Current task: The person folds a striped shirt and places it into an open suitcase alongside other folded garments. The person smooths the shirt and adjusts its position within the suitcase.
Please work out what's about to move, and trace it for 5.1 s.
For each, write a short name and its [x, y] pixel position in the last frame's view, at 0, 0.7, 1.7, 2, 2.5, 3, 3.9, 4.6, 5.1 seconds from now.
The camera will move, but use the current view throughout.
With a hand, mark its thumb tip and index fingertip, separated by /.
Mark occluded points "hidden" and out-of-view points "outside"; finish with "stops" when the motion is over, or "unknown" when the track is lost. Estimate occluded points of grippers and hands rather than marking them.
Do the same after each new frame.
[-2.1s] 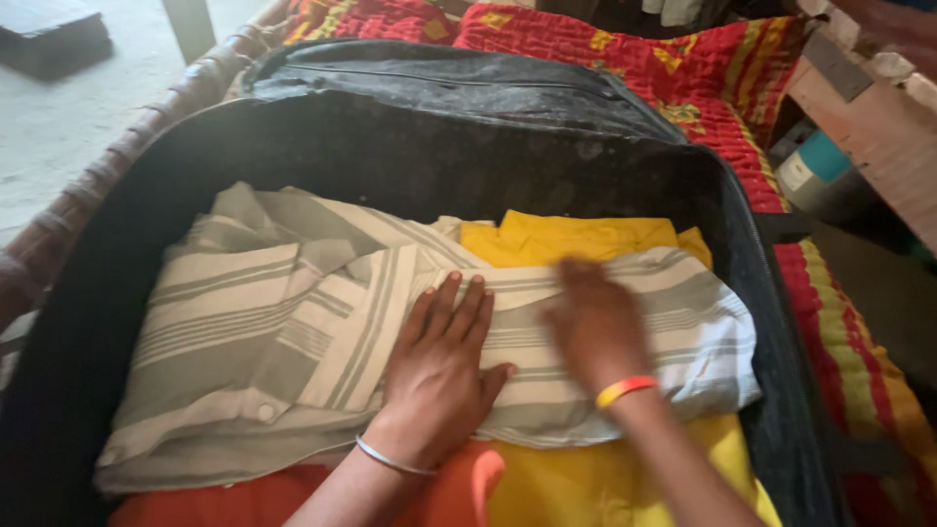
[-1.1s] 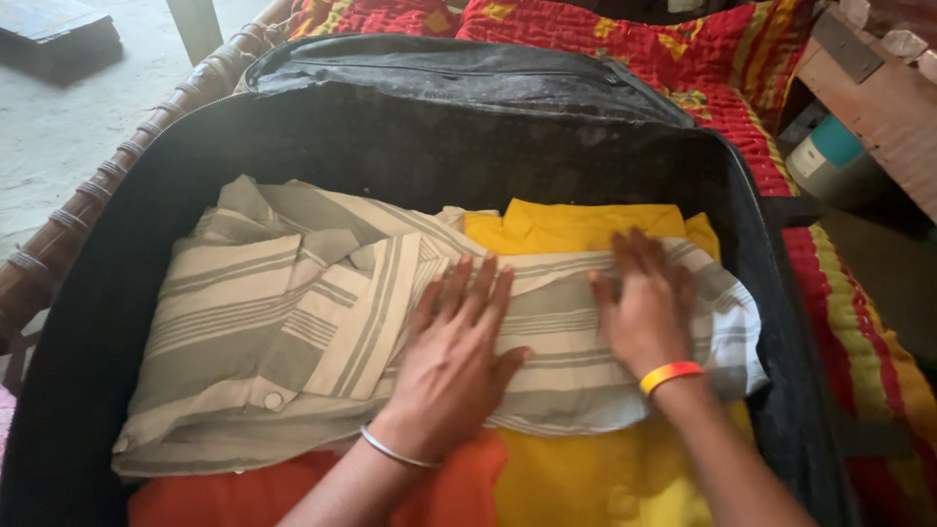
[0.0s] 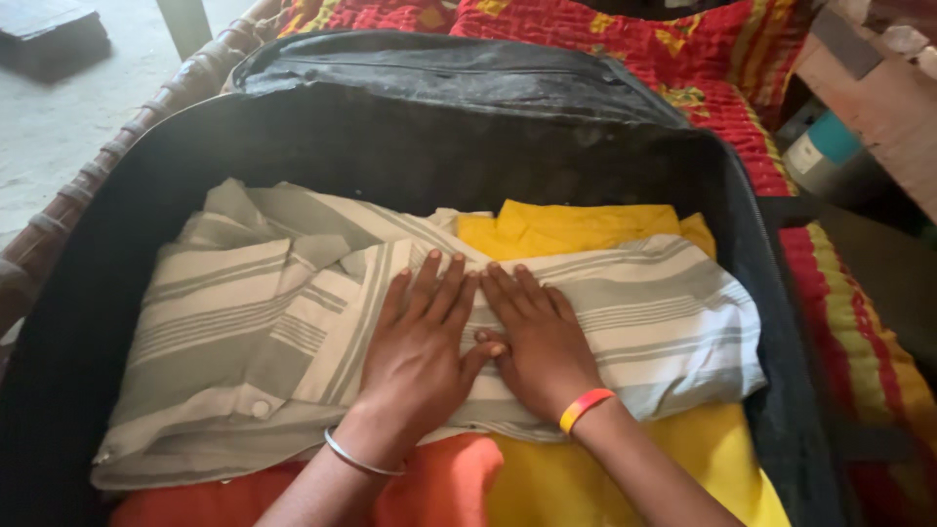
left hand: [498, 346]/[471, 274] [515, 361]/[490, 294] [471, 324]/[457, 252] [418, 270]/[364, 199] [498, 305]/[464, 226] [489, 329]/[474, 253] [454, 291]/[425, 213] [422, 287]/[413, 234] [415, 270]/[427, 255]
right hand: [491, 339]/[492, 276] [500, 345]/[497, 280] [468, 337]/[478, 274] [554, 287]/[586, 244] [487, 330]/[491, 270] [494, 329]/[507, 274] [493, 309]/[504, 257] [472, 324]/[476, 279] [425, 342]/[427, 272]

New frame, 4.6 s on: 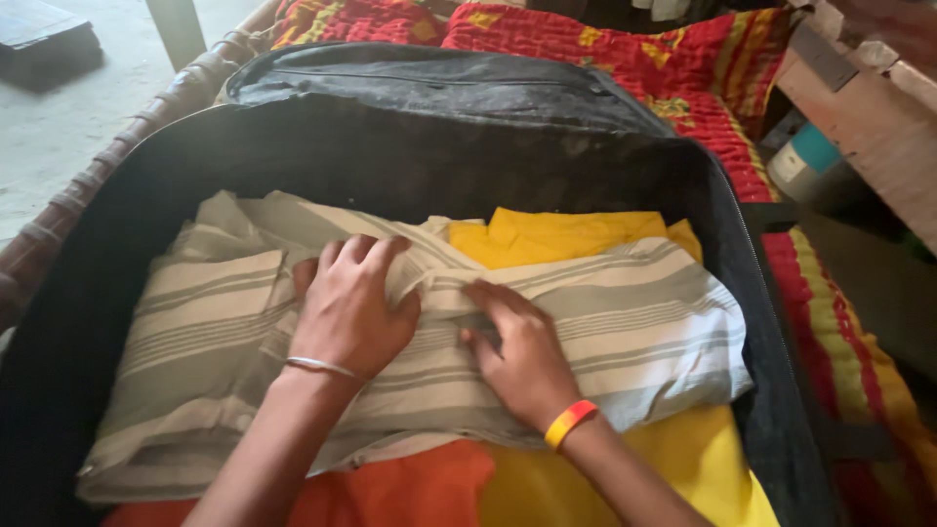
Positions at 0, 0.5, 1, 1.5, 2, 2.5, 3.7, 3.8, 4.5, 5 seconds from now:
grey and white striped shirt: [410, 344] [399, 338] [401, 346] [392, 334] [384, 330] [383, 334] [394, 341] stops
left hand: [414, 295]/[405, 242] [407, 278]/[419, 264] [418, 307]/[436, 310] [357, 285]/[373, 267] [348, 239]/[351, 237] [393, 248]/[374, 261] [416, 272]/[403, 270] [409, 255]/[398, 252] [401, 245]/[393, 244] [401, 257]/[392, 238]
right hand: [464, 332]/[468, 287] [417, 351]/[419, 280] [397, 364]/[408, 306] [452, 348]/[441, 314] [416, 360]/[417, 305] [419, 351]/[421, 283] [449, 348]/[415, 333] [447, 340]/[415, 336] [421, 345]/[403, 343] [377, 379]/[369, 365]

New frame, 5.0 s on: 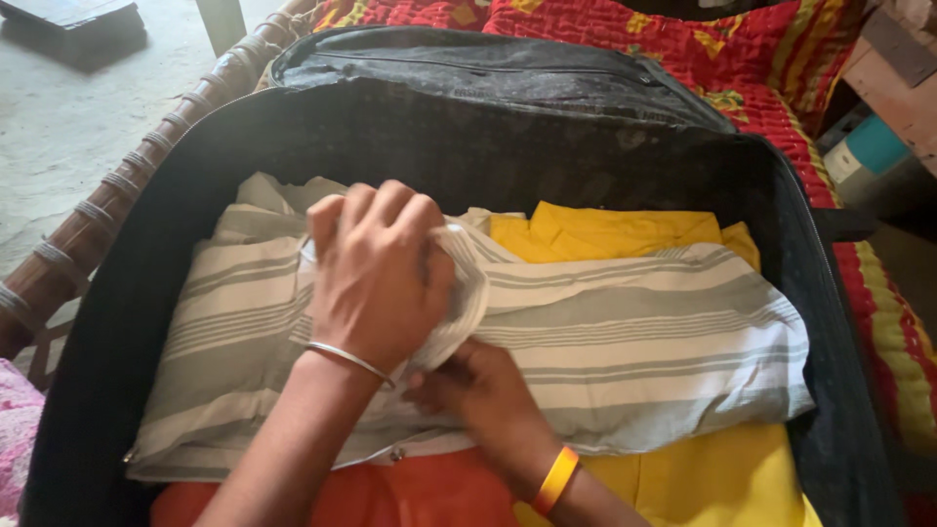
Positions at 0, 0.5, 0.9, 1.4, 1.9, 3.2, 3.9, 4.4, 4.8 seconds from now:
grey and white striped shirt: [447, 334] [458, 333] [446, 330] [454, 332] [447, 328] [454, 324] [449, 327] [447, 321] [430, 322]
left hand: [444, 251]/[435, 230] [460, 287]/[461, 268] [418, 243]/[424, 233] [448, 277]/[449, 252] [400, 279]/[420, 254] [441, 245]/[443, 248] [494, 283]/[481, 238] [498, 269]/[500, 222] [506, 274]/[514, 224]
right hand: [414, 374]/[405, 359] [400, 392]/[385, 390] [396, 397]/[386, 415] [397, 413]/[386, 423] [399, 415]/[390, 429] [404, 398]/[405, 423] [463, 357]/[440, 357] [500, 318]/[496, 286] [495, 298]/[492, 291]

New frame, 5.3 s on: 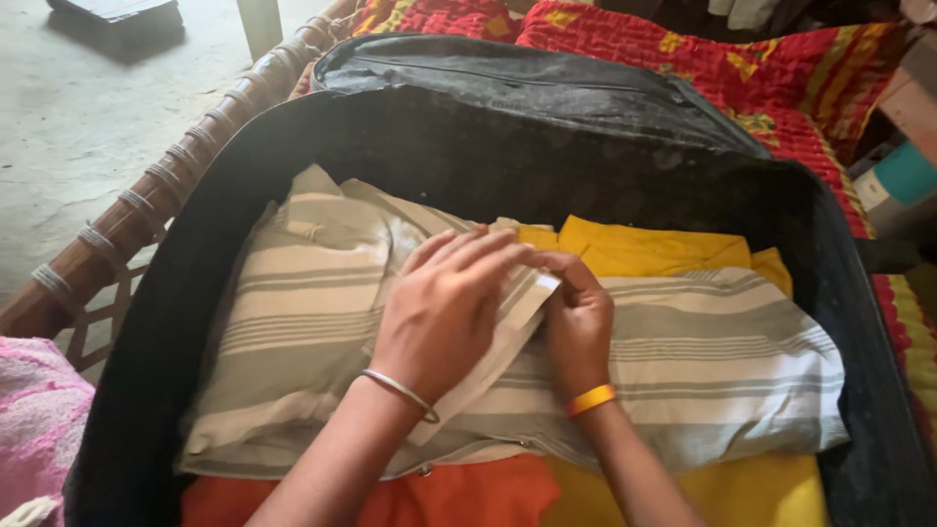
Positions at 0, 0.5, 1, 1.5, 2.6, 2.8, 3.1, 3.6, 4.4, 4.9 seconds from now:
grey and white striped shirt: [490, 340] [492, 348] [487, 344] [487, 346] [468, 349] [464, 346] [464, 339] stops
left hand: [494, 279]/[517, 241] [520, 312]/[503, 245] [500, 285]/[505, 235] [514, 290]/[519, 224] [502, 297]/[486, 221] [486, 297]/[478, 227] [422, 249]/[462, 223] [435, 242]/[475, 222] [478, 262]/[503, 253] [479, 291]/[461, 263]
right hand: [541, 288]/[525, 261] [535, 282]/[532, 263] [510, 299]/[523, 277] [509, 306]/[526, 272] [477, 328]/[477, 301] [480, 326]/[476, 301] [408, 385]/[406, 385] [407, 390]/[405, 375] [404, 418]/[397, 447] [429, 391]/[425, 405]

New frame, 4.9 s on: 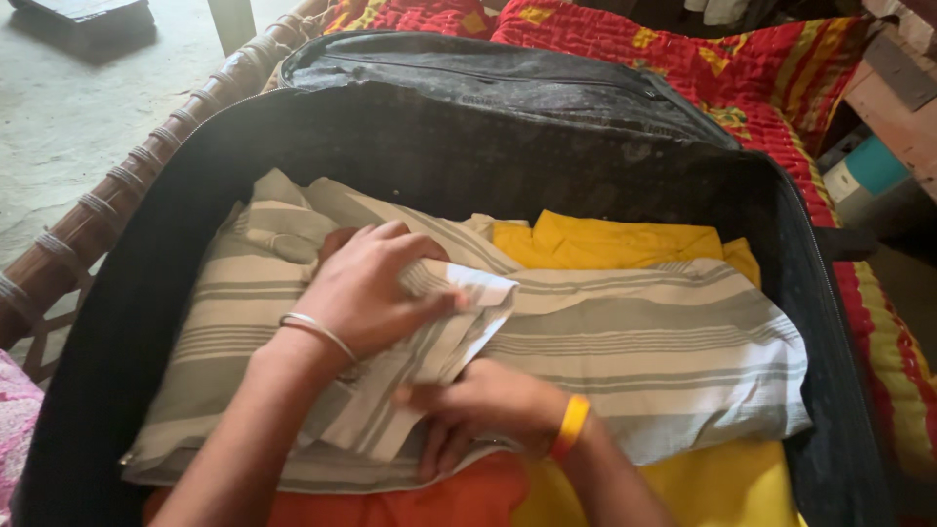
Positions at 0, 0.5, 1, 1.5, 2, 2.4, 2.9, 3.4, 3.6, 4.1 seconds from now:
left hand: [453, 288]/[437, 261] [437, 265]/[424, 259] [437, 274]/[446, 259] [457, 286]/[449, 264] [448, 266]/[455, 249] [466, 291]/[469, 261] [441, 283]/[443, 254] [454, 289]/[448, 246] [452, 293]/[452, 243] [445, 290]/[447, 238]
right hand: [405, 389]/[404, 404] [435, 344]/[434, 344] [447, 333]/[441, 335] [450, 318]/[449, 295] [464, 307]/[458, 295] [482, 301]/[492, 268] [488, 308]/[487, 267] [457, 317]/[486, 261] [461, 320]/[495, 265] [450, 338]/[468, 275]

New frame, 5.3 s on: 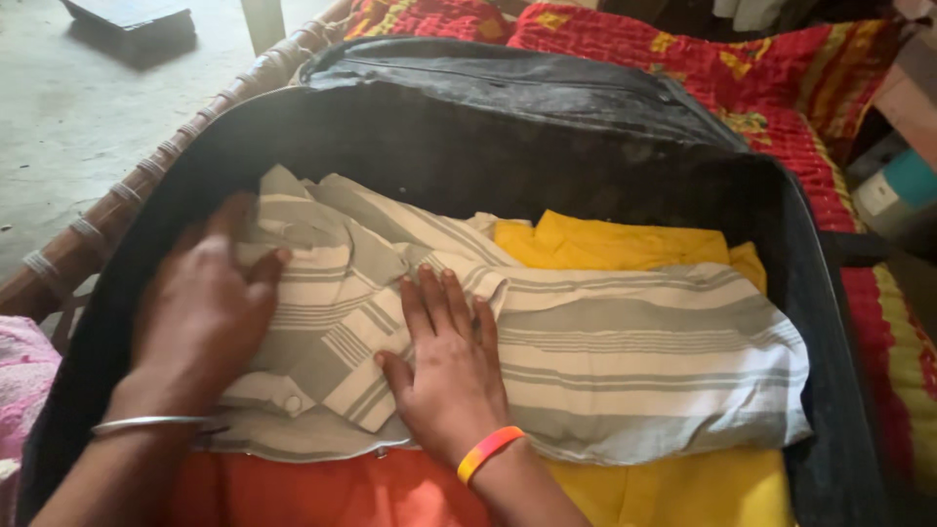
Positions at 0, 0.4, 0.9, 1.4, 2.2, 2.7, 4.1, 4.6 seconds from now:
grey and white striped shirt: [476, 334] [483, 332] [444, 322] [324, 309] [471, 283] [495, 308] [562, 321] [576, 333]
left hand: [294, 253]/[254, 231] [258, 182]/[330, 223] [281, 241]/[299, 259] [197, 247]/[184, 218] [419, 192]/[426, 137] [559, 266]/[550, 260] [526, 298]/[473, 227] [527, 277]/[535, 287]
right hand: [384, 354]/[412, 281] [389, 347]/[422, 275] [400, 332]/[440, 263] [336, 358]/[357, 259] [516, 272]/[459, 268] [636, 233]/[566, 242] [648, 282]/[673, 277] [655, 292]/[667, 299]

